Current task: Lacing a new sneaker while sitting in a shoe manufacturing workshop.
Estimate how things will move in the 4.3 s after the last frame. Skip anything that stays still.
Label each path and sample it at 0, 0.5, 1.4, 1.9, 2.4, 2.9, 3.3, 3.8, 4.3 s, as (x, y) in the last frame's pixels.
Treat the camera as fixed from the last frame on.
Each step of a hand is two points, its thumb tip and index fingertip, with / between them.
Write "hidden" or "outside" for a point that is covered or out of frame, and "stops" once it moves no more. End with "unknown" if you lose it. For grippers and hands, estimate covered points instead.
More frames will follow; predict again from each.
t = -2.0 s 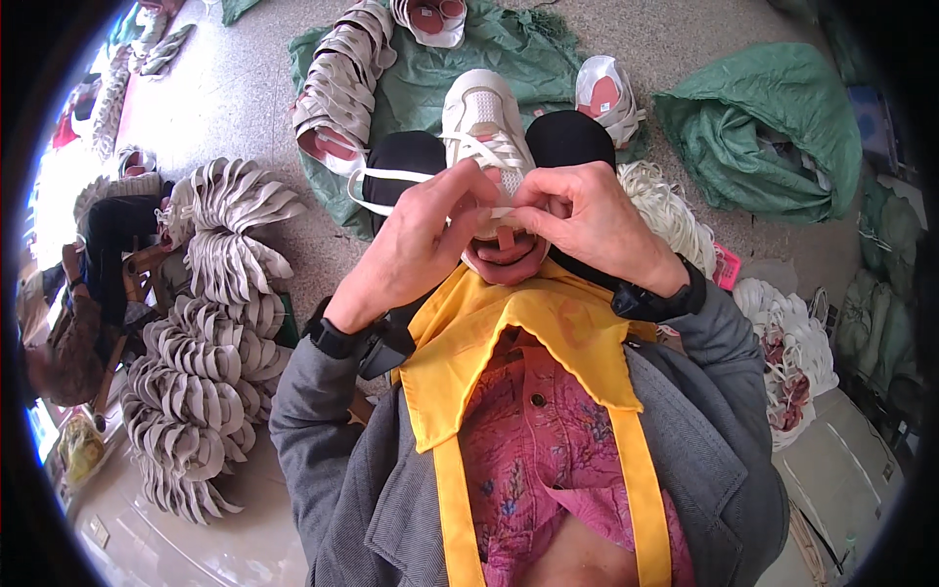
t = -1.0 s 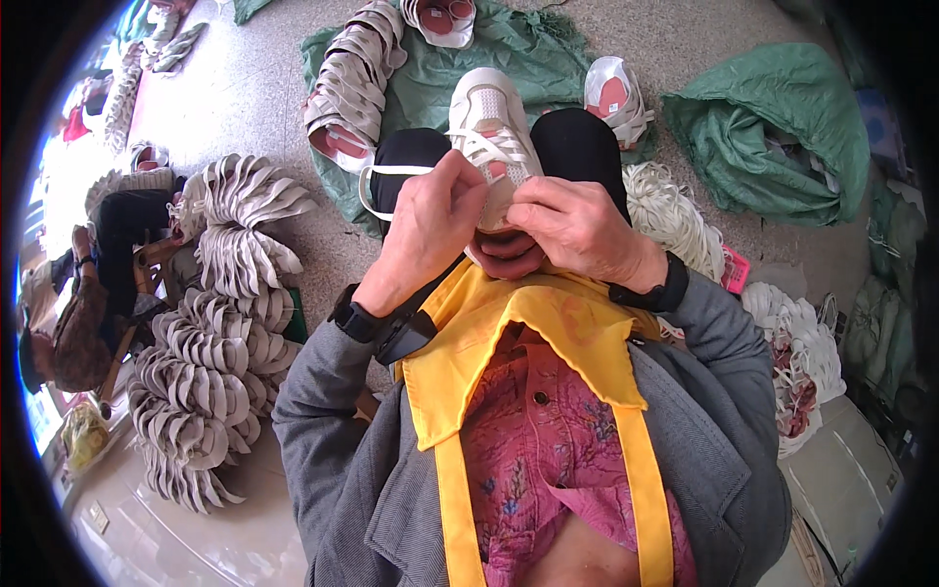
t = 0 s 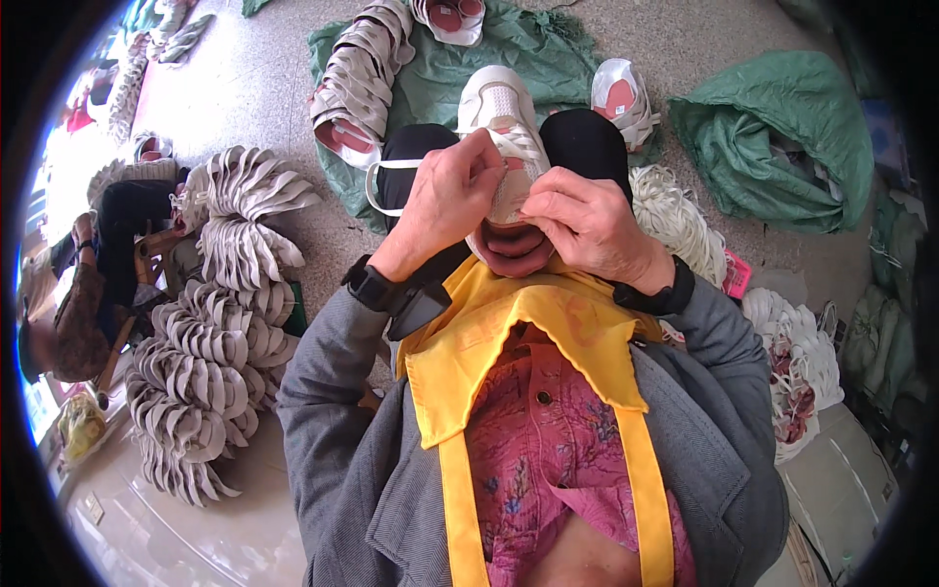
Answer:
white shoelace: (508, 144) (512, 144) (511, 144) (509, 142) (498, 155) (498, 152) (517, 155) (521, 161) (483, 151)
left hand: (496, 169)/(486, 167) (503, 169)/(496, 168) (506, 166)/(494, 166) (508, 165)/(493, 164) (436, 161)/(433, 153) (425, 138)/(422, 131) (483, 145)/(485, 120) (487, 177)/(487, 160) (463, 150)/(458, 141)
right hand: (534, 216)/(533, 212) (538, 216)/(534, 209) (543, 167)/(538, 161) (536, 165)/(536, 156) (590, 153)/(590, 160) (733, 123)/(720, 114) (785, 177)/(776, 174) (601, 144)/(592, 133) (498, 146)/(482, 147)

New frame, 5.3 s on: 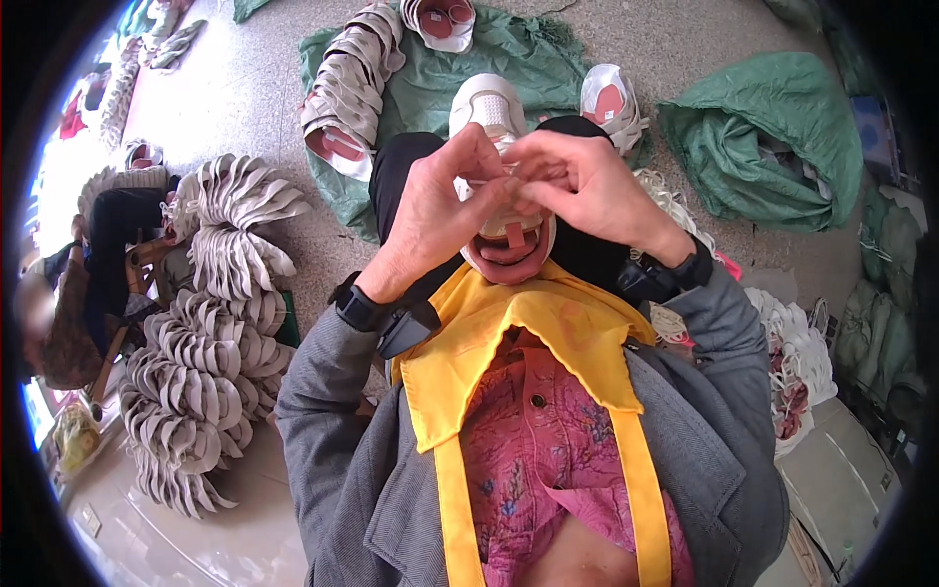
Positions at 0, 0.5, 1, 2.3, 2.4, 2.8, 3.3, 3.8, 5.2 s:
white shoelace: (503, 151) (498, 157) (498, 156) (491, 151) (492, 151) (488, 158) (490, 166) stops
left hand: (509, 182)/(491, 173) (503, 245)/(501, 221) (503, 241)/(505, 233) (474, 184)/(477, 173) (475, 183)/(476, 174) (451, 178)/(445, 178) (243, 267)/(236, 268) (395, 219)/(392, 194) (228, 268)/(224, 273)
right hand: (519, 185)/(503, 156) (530, 181)/(537, 170) (527, 175)/(533, 170) (510, 177)/(510, 182) (508, 176)/(510, 181) (519, 170)/(521, 168) (539, 171)/(532, 149) (560, 172)/(557, 163) (753, 169)/(746, 159)

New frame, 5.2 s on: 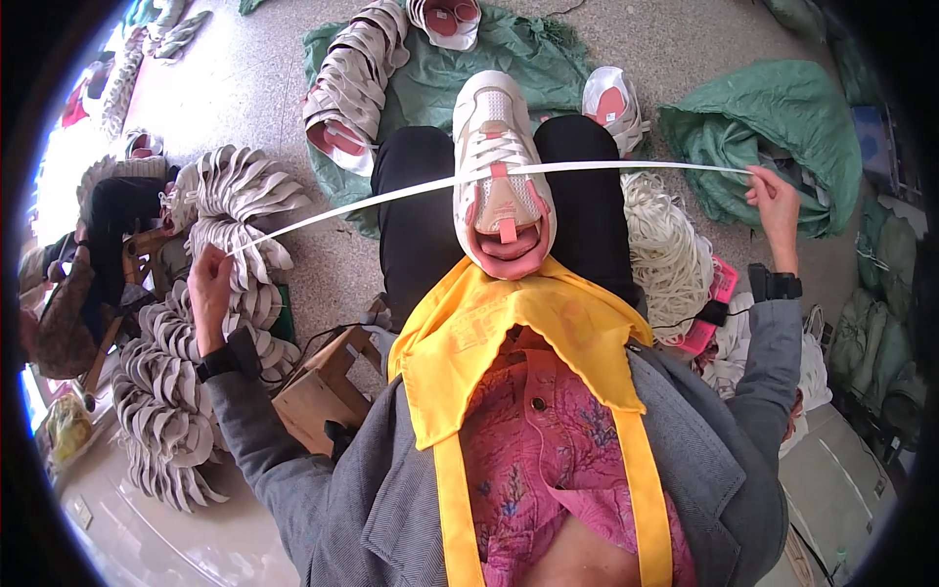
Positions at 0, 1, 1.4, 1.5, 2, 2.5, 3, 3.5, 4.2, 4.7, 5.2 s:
white shoelace: (493, 163) (496, 161) (495, 158) (494, 159) (494, 159) (496, 158) (498, 158) (499, 156) (498, 157) (490, 154) (475, 154)
left hand: (227, 256)/(222, 261) (285, 193)/(277, 193) (439, 206)/(430, 209) (440, 199)/(431, 203) (443, 193)/(430, 200) (446, 185)/(434, 192) (454, 179)/(440, 184) (463, 180)/(453, 181) (467, 182)/(452, 179) (476, 206)/(461, 186) (466, 205)/(462, 186)
right hand: (753, 175)/(747, 165) (678, 118)/(660, 112) (547, 150)/(534, 145) (552, 153)/(540, 147) (549, 168)/(552, 162) (538, 172)/(544, 167) (552, 183)/(559, 178) (540, 200)/(547, 175) (552, 195)/(544, 179) (525, 203)/(526, 192) (483, 189)/(483, 177)

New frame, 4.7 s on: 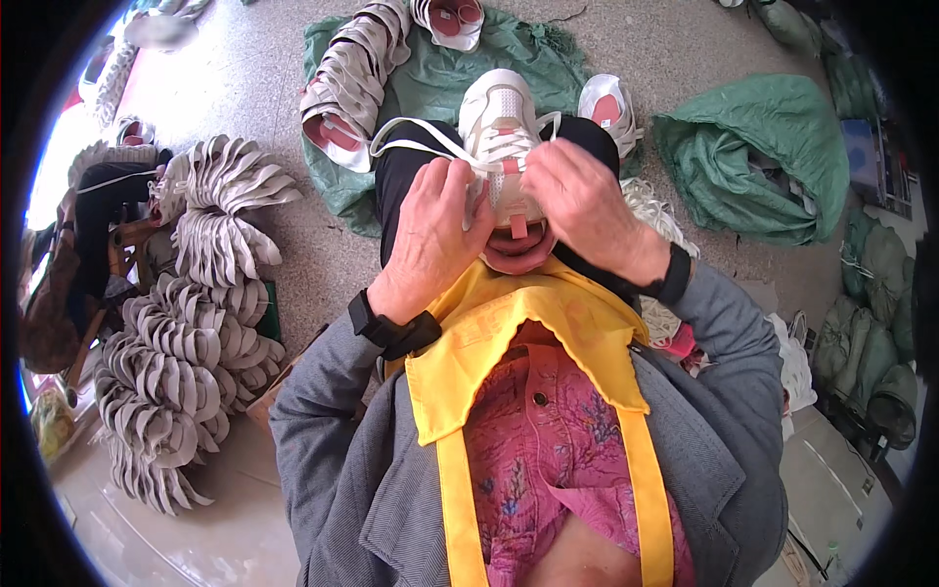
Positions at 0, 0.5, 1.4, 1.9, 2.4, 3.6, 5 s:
white shoelace: (499, 150) (483, 150) (504, 139) (508, 173) stops
left hand: (481, 201)/(468, 180) (471, 200)/(469, 181) (526, 189)/(531, 180) (343, 211)/(341, 227) (445, 163)/(427, 155) (475, 175)/(455, 175) (467, 199)/(446, 193)
right hand: (532, 200)/(534, 188) (489, 185)/(489, 173) (552, 202)/(562, 203) (702, 189)/(704, 204) (635, 205)/(627, 196) (607, 222)/(612, 229) (566, 147)/(569, 145)

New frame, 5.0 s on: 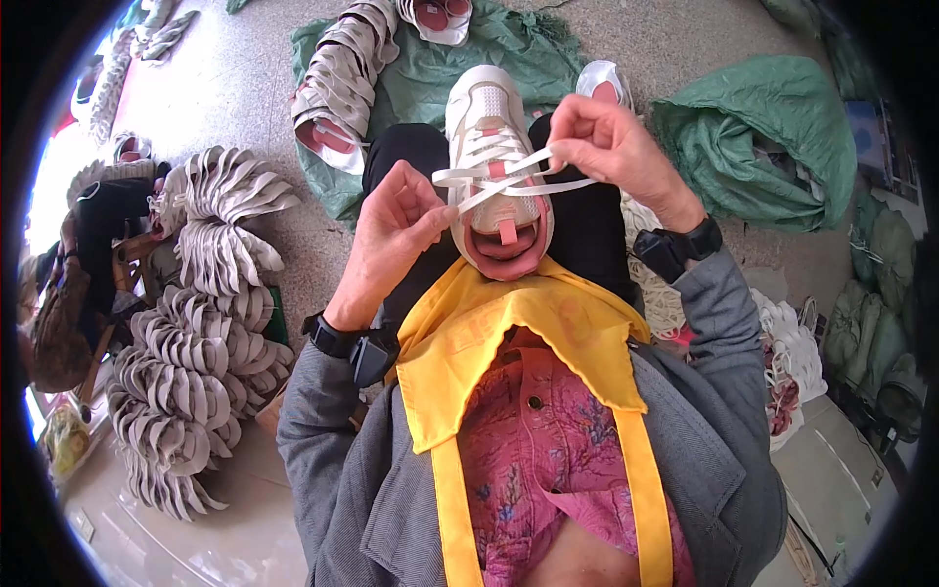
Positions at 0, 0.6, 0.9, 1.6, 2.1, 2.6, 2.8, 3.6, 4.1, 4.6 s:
white shoelace: (499, 176) (500, 175) (498, 176) (499, 175) (499, 176) (496, 175) (496, 176) (495, 158) stops
left hand: (455, 204)/(433, 199) (393, 213)/(366, 211) (413, 226)/(392, 222) (406, 241)/(393, 237) (371, 244)/(360, 239) (316, 264)/(307, 261) (301, 270)/(292, 267) (432, 220)/(419, 221) (445, 210)/(430, 214) (446, 207)/(431, 211)
right hand: (556, 144)/(559, 142) (567, 148)/(564, 150) (583, 140)/(581, 139) (596, 182)/(602, 174) (655, 176)/(657, 169) (693, 198)/(691, 189) (689, 197)/(689, 191) (589, 185)/(582, 182) (555, 177)/(554, 169) (547, 184)/(550, 178)

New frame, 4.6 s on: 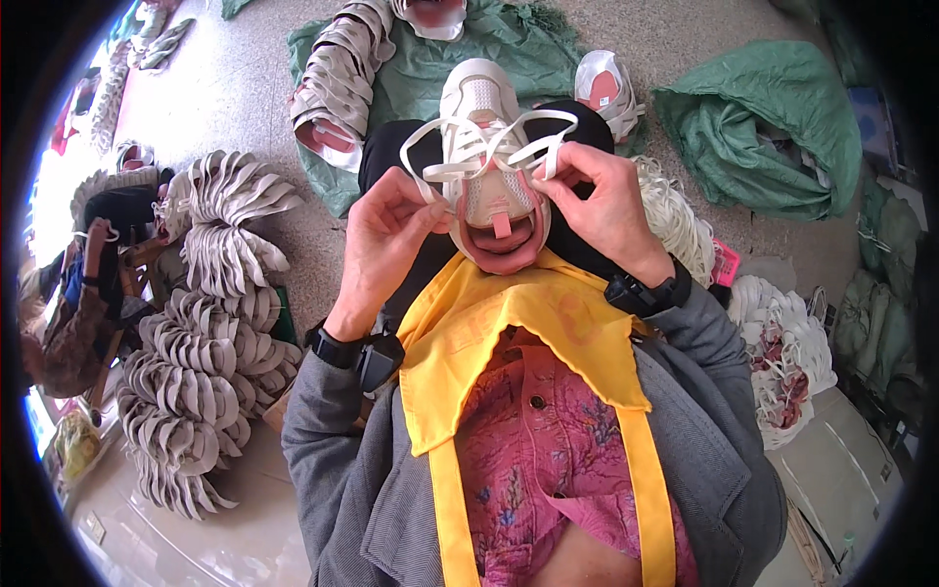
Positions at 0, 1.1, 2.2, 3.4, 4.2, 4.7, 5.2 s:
white shoelace: (489, 150) (487, 146) (483, 145) (484, 144) (486, 151) (496, 153) (492, 172)
left hand: (441, 202)/(427, 206) (451, 195)/(451, 191) (463, 207)/(443, 193) (455, 204)/(446, 193) (453, 198)/(448, 191) (458, 178)/(443, 183) (430, 190)/(424, 182)
right hand: (543, 175)/(547, 169) (551, 182)/(557, 177) (548, 196)/(549, 174) (468, 274)/(472, 260) (547, 229)/(555, 228) (557, 178)/(563, 183) (556, 201)/(566, 196)

